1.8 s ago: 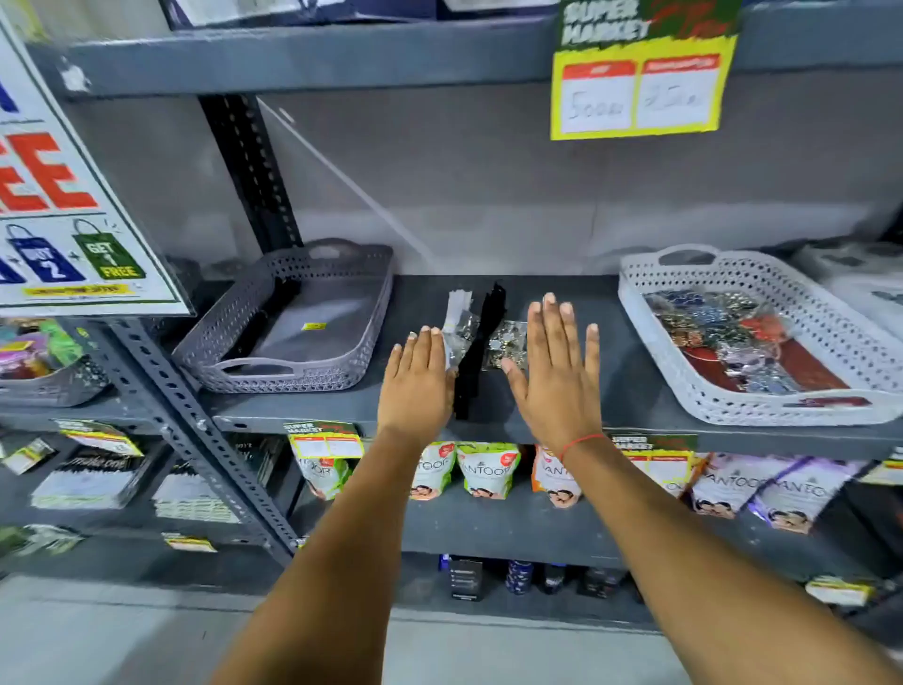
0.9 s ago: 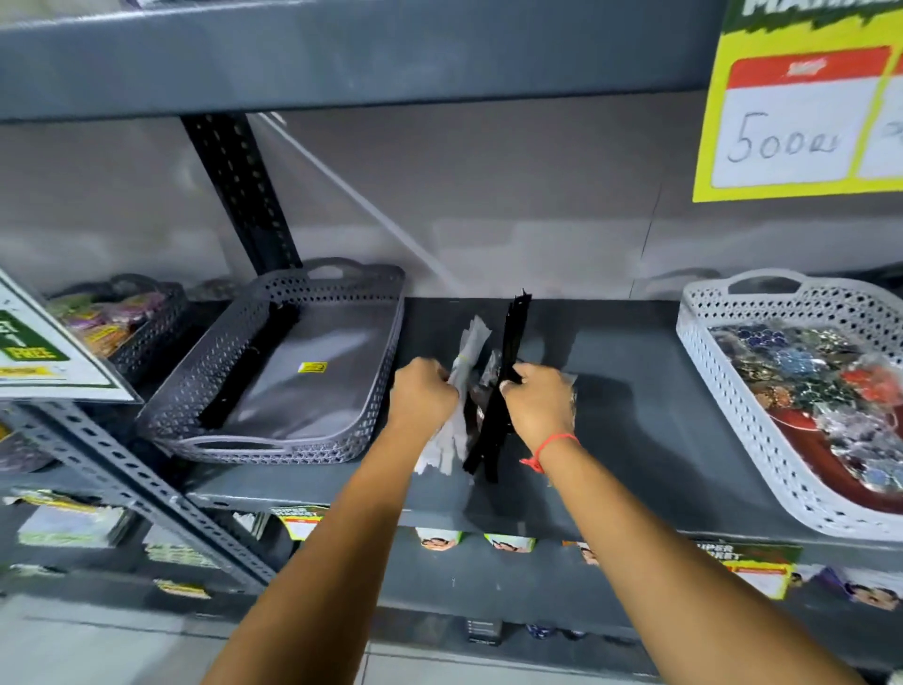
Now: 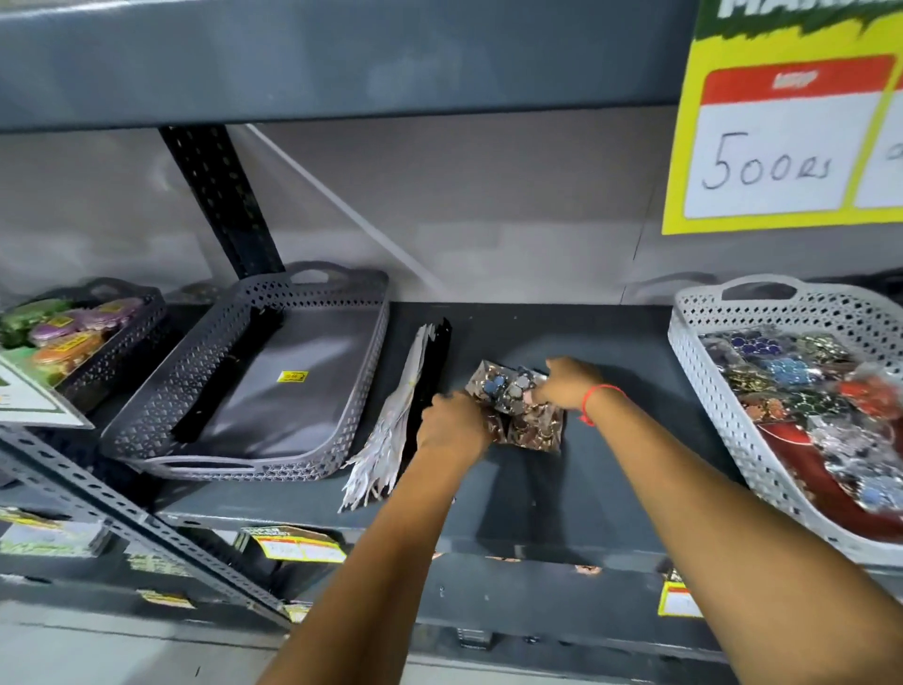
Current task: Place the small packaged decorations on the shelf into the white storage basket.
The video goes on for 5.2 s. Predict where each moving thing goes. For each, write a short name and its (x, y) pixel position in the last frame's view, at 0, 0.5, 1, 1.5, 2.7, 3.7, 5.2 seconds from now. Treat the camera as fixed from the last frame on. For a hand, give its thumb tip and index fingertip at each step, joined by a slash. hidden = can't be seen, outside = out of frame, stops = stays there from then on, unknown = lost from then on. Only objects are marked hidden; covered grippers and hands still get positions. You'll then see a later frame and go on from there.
packet of blue decorations: (490, 381) (490, 381) (490, 381) (490, 381) (501, 390) (550, 459) (777, 443)
packet of white decorations: (526, 388) (613, 399) (667, 464) (667, 464) (667, 464) (667, 464) (829, 391)
packet of copper decorations: (494, 424) (487, 430) (572, 435) (616, 388) (635, 393) (635, 393) (660, 392)
packet of gold decorations: (536, 427) (536, 427) (536, 427) (546, 419) (550, 358) (561, 358) (561, 358)
left hand: (469, 422)/(456, 408) (478, 434)/(474, 384) (544, 452)/(547, 440) (525, 424)/(514, 419) (491, 392)/(486, 391) (514, 447)/(524, 440) (623, 378)/(637, 384)
right hand: (534, 400)/(548, 380) (610, 412)/(626, 396) (563, 460)/(568, 455) (640, 385)/(655, 358) (546, 346)/(553, 339) (566, 453)/(581, 410) (821, 394)/(814, 372)

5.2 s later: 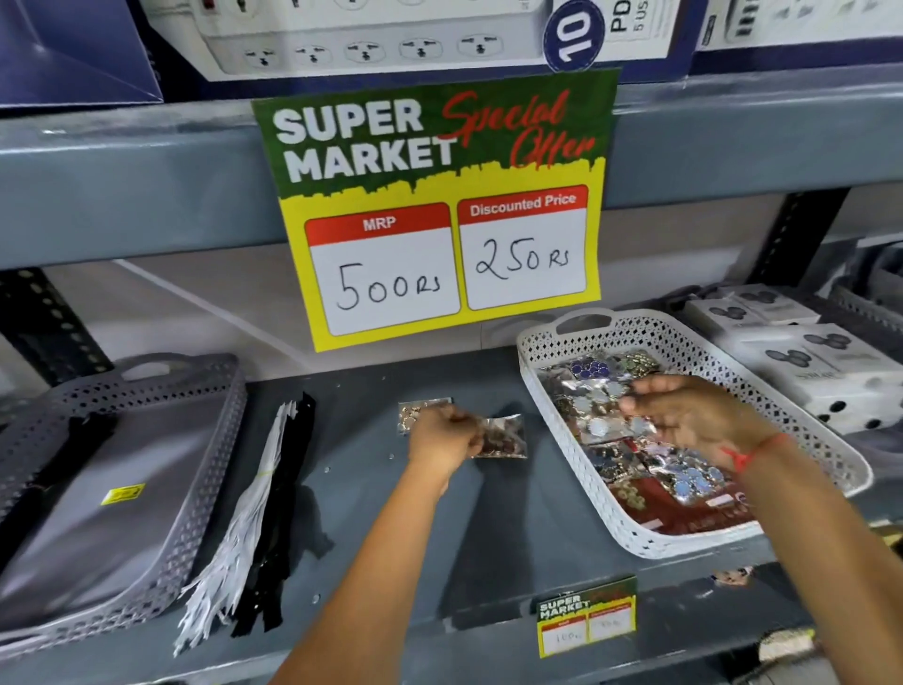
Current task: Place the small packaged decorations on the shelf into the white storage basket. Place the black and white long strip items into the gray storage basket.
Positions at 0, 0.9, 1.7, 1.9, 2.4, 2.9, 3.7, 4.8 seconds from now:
white zipper bundle: (247, 520) (247, 520) (247, 520) (247, 520) (247, 520) (247, 520) (247, 520) (263, 496)
black zipper bundle: (279, 511) (279, 511) (279, 511) (279, 511) (279, 511) (279, 511) (279, 511) (296, 504)
packet of white decorations: (610, 415) (650, 494) (650, 494) (650, 494) (650, 494) (650, 494) (650, 494) hidden
packet of copper decorations: (498, 436) (498, 430) (721, 430) (710, 428) (708, 430) (708, 430) (708, 430) hidden
packet of gold decorations: (420, 414) (420, 414) (428, 414) (427, 414) (421, 412) (556, 367) (743, 467) hidden
left hand: (474, 426)/(482, 431) (487, 441)/(478, 440) (408, 421)/(398, 431) (409, 419)/(389, 419) (411, 440)/(397, 431) (545, 392)/(548, 390) (711, 482)/(691, 449) (254, 532)/(268, 530)
right hand: (619, 413)/(616, 393) (570, 414)/(577, 415) (707, 431)/(717, 427) (719, 419)/(734, 404) (426, 408)/(428, 405) (589, 372)/(591, 360) (779, 442)/(771, 440) (296, 497)/(303, 481)

